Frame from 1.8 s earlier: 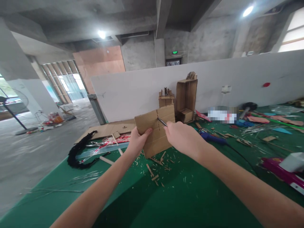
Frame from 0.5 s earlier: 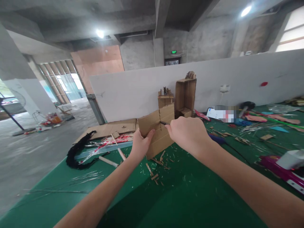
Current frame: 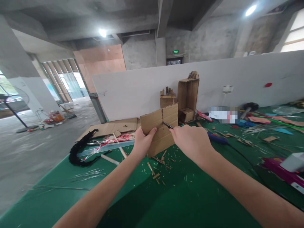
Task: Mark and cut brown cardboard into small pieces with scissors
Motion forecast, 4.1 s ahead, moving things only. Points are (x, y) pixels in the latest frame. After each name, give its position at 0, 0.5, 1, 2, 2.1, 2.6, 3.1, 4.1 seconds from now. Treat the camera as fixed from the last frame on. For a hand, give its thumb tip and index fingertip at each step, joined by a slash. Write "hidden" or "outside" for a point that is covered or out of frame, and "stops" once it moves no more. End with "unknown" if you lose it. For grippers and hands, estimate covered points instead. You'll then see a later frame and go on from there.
slim metal craft knife: (169, 126) (168, 129) (169, 129) (168, 128) (169, 128) (170, 130) (169, 131) (170, 133)
left hand: (157, 127)/(154, 125) (157, 128)/(154, 125) (159, 129)/(156, 125) (160, 135)/(158, 135) (160, 135)/(159, 134) (161, 136)/(159, 134) stops
right hand: (173, 129)/(180, 137) (175, 135)/(181, 141) (176, 136)/(180, 142) (177, 134)/(174, 131) (177, 135)/(174, 131) (177, 138)/(174, 135) (177, 138)/(173, 138) (177, 139)/(174, 139)

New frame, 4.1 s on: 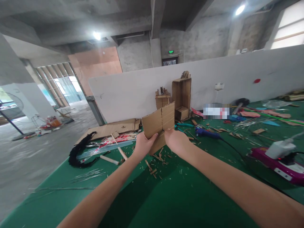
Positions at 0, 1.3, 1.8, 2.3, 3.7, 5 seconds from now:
slim metal craft knife: (164, 130) hidden hidden hidden hidden (165, 145)

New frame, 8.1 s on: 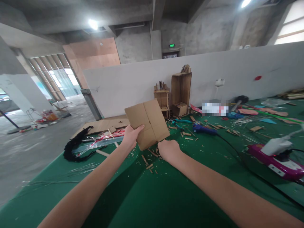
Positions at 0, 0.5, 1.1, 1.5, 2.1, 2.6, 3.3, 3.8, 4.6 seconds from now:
brown cardboard piece: (145, 125) (145, 125) (138, 124) (140, 124) (145, 129) (143, 129) (127, 123) (131, 121) (138, 129)
brown cardboard piece: hidden hidden hidden hidden hidden hidden hidden (141, 142) (145, 151)
slim metal craft knife: hidden hidden (158, 142) (165, 125) (167, 127) (164, 124) (170, 120) (169, 123) (165, 122)
left hand: (145, 125)/(143, 121) (146, 125)/(143, 122) (136, 105)/(135, 96) (132, 125)/(132, 118) (139, 138)/(137, 142) (136, 136)/(134, 144) (116, 130)/(117, 130) (120, 132)/(121, 132) (122, 133)/(125, 138)

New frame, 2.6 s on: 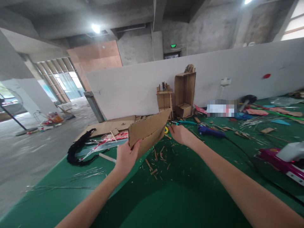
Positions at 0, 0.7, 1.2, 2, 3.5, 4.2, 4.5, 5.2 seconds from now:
brown cardboard piece: (147, 133) (130, 127) (134, 125) (142, 133) (127, 133) (149, 133) (153, 131) (153, 127)
brown cardboard piece: hidden hidden (145, 147) (149, 156) (172, 104) (165, 126) (169, 123) (171, 121)
slim metal craft knife: (169, 127) (175, 123) (174, 125) (170, 125) hidden (188, 132) stops
left hand: (140, 140)/(138, 148) (120, 134)/(120, 133) (123, 136)/(125, 136) (126, 138)/(129, 143) (108, 122)/(111, 125) (153, 126)/(147, 116) (156, 126)/(153, 118) (157, 130)/(157, 121)
right hand: (169, 127)/(171, 134) (176, 127)/(175, 130) (175, 129)/(176, 134) (173, 129)/(176, 139) (175, 131)/(176, 125) (169, 147)/(164, 141) (169, 145)/(164, 138) (170, 142)/(167, 136)

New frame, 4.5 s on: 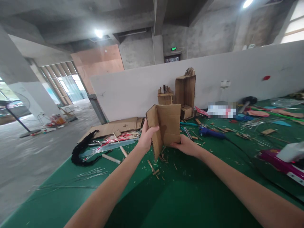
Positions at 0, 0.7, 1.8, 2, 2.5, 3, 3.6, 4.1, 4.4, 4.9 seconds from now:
brown cardboard piece: (154, 132) (154, 128) (156, 130) (157, 129) (157, 128) (143, 125) (151, 137) (165, 176) (146, 139) (142, 160)
brown cardboard piece: (170, 124) (171, 122) (169, 123) (170, 123) (170, 122) (170, 120) (198, 110) (172, 122) (179, 123) (172, 130)
left hand: (157, 127)/(154, 119) (158, 131)/(158, 122) (158, 130)/(157, 125) (161, 134)/(159, 127) (161, 133)/(162, 125) (146, 131)/(149, 123) (151, 137)/(149, 128) (161, 156)/(163, 154) (142, 131)/(139, 127) (146, 145)/(146, 142)
right hand: (170, 145)/(165, 139) (171, 142)/(167, 137) (172, 143)/(168, 140) (171, 143)/(168, 140) (173, 141)/(173, 140) (178, 137)/(178, 137) (186, 122)/(183, 123) (176, 142)/(171, 138) (183, 142)/(184, 138) (178, 152)/(179, 153)

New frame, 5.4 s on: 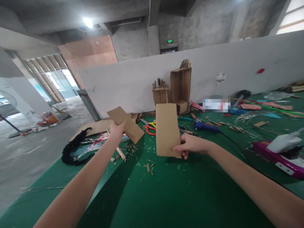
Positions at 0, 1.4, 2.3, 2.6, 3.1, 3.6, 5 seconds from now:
brown cardboard piece: (126, 124) (146, 124) (144, 124) (145, 124) (142, 128) (145, 126) (147, 127)
brown cardboard piece: (168, 130) (162, 121) (161, 121) (156, 128) (160, 124) (164, 122) (163, 123)
left hand: (130, 121)/(127, 118) (152, 123)/(150, 118) (149, 126)/(147, 119) (149, 127)/(148, 124) (147, 121)/(152, 119) (147, 121)/(150, 120) (150, 125)/(153, 122)
right hand: (174, 151)/(172, 151) (166, 141)/(170, 144) (166, 141)/(169, 145) (160, 141)/(159, 145) (163, 134)/(163, 126) (166, 133)/(163, 126) (166, 132)/(163, 128)

